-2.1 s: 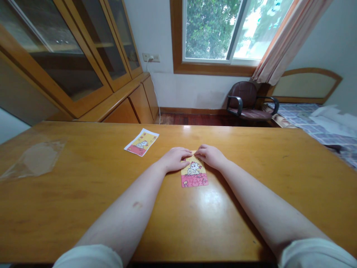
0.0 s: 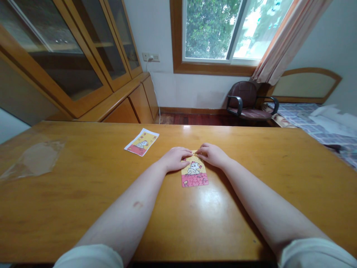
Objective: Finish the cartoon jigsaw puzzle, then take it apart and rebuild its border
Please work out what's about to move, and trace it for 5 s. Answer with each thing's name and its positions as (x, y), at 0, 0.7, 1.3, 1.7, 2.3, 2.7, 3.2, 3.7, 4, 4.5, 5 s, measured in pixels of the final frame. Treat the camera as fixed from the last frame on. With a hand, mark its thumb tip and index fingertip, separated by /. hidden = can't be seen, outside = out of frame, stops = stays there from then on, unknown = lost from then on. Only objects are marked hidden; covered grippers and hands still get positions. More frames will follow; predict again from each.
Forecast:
yellow and pink cartoon jigsaw puzzle: (194, 170) (194, 170) (194, 170) (194, 170) (194, 170) (194, 170) (194, 170) (194, 170) (194, 167) (195, 155) (193, 153)
left hand: (189, 162)/(193, 157) (189, 162)/(193, 157) (189, 163)/(193, 157) (189, 163)/(193, 157) (190, 163)/(193, 157) (190, 163)/(193, 157) (190, 163)/(194, 157) (190, 161)/(191, 153) (189, 159)/(191, 151) (190, 162)/(191, 150) (188, 159)/(189, 147)
right hand: (197, 155)/(196, 155) (196, 155)/(196, 154) (195, 156)/(194, 156) (199, 155)/(197, 157) (197, 155)/(197, 155) (197, 154)/(196, 156) (195, 155)/(196, 156) (195, 156)/(194, 151) (193, 172)/(189, 152) (194, 162)/(194, 150) (194, 163)/(192, 147)

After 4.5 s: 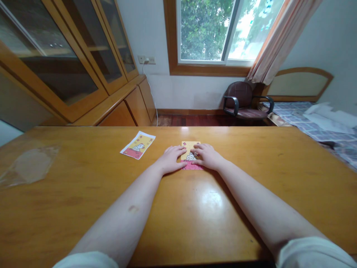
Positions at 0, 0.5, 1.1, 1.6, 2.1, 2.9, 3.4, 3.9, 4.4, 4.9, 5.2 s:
left hand: (187, 163)/(188, 151) (185, 161)/(186, 148) (187, 165)/(185, 146) (185, 169)/(178, 147) (187, 169)/(177, 147) (187, 168)/(177, 147) (185, 162)/(177, 146) (179, 148)/(177, 149) (177, 145)/(175, 143) (185, 150)/(181, 140) (186, 151)/(182, 140)
right hand: (191, 163)/(190, 151) (191, 165)/(189, 148) (192, 163)/(192, 143) (201, 167)/(207, 143) (198, 170)/(204, 148) unknown

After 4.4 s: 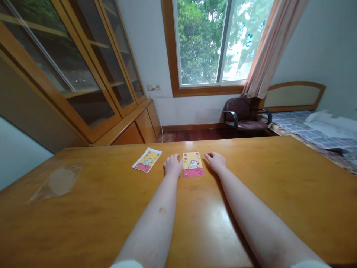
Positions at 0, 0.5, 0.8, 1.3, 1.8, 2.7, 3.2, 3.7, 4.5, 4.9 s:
yellow and pink cartoon jigsaw puzzle: (193, 165) (193, 164) (194, 166) (197, 170) (195, 171) (195, 177) (195, 177) (198, 176) (196, 169) (197, 167)
left hand: (182, 158)/(180, 157) (189, 163)/(185, 153) (190, 164)/(186, 154) (190, 163)/(186, 156) (189, 162)/(186, 156) (192, 165)/(190, 161) (191, 165)/(192, 160) (191, 163)/(193, 162) (196, 167)/(195, 154) (199, 174)/(196, 153)
right hand: (206, 153)/(207, 157) (198, 162)/(199, 155) (199, 160)/(199, 156) (199, 162)/(199, 157) (199, 163)/(200, 158) (195, 168)/(196, 162) (197, 165)/(195, 161) (197, 162)/(195, 159) stops

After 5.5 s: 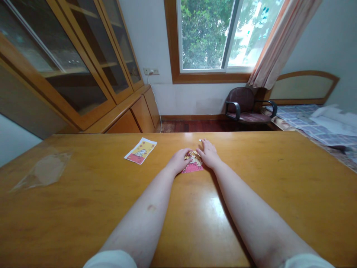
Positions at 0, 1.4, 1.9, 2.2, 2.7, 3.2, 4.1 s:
right hand: (197, 149)/(200, 141) (190, 169)/(190, 154) (191, 167)/(192, 153) (192, 162)/(194, 150) (201, 148)/(204, 142) (191, 168)/(190, 154) (195, 154)/(193, 151)

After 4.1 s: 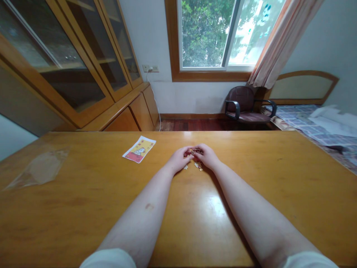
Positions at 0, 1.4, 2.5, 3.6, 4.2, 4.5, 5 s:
yellow and pink cartoon jigsaw puzzle: (194, 156) (193, 159) (192, 158) (191, 159) (190, 160) (187, 161) (188, 158)
left hand: (193, 157)/(194, 149) (190, 154)/(192, 151) (191, 154)/(192, 150) (185, 148)/(187, 150) (185, 146)/(189, 144) (182, 143)/(187, 142) (190, 148)/(193, 149)
right hand: (194, 153)/(192, 150) (193, 152)/(192, 150) (192, 154)/(192, 150) (195, 151)/(194, 149) (192, 151)/(189, 144) (185, 172)/(185, 150) (188, 160)/(190, 159)

